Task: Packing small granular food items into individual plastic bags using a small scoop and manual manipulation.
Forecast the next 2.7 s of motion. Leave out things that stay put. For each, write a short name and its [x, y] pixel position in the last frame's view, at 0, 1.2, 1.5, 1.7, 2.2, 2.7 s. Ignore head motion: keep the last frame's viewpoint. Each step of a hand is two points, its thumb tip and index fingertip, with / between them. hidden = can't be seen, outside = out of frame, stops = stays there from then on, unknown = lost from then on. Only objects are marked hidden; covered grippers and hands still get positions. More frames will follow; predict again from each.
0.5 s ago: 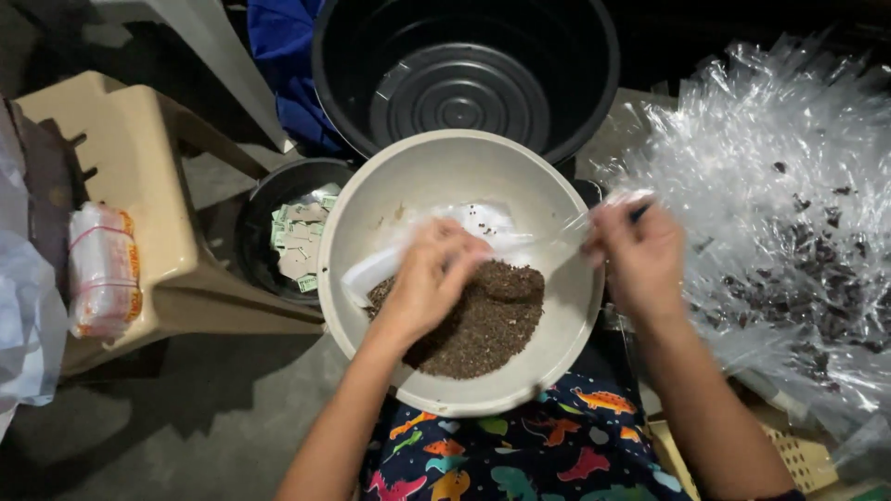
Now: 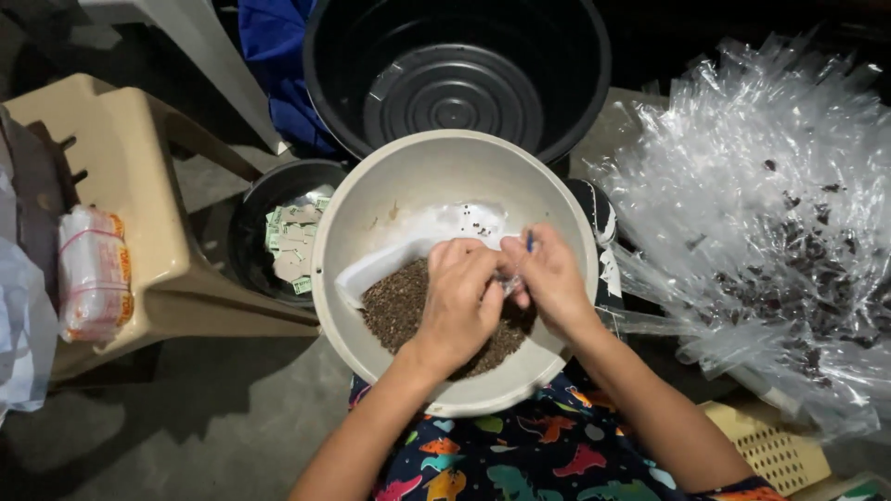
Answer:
small blue-handled scoop: [529, 245] hidden hidden [626, 252] [494, 257] [479, 295]
small clear plastic bag: hidden hidden hidden [489, 223] [478, 251] [431, 278]
left hand: [491, 279]/[508, 274] [517, 229]/[517, 209] [499, 222]/[495, 225] [480, 210]/[488, 200] [495, 240]/[499, 229] [453, 262]/[426, 255]
right hand: [513, 237]/[516, 243] [739, 234]/[742, 230] [739, 223]/[739, 212] [656, 209]/[621, 230] [470, 268]/[462, 249] [478, 295]/[475, 301]

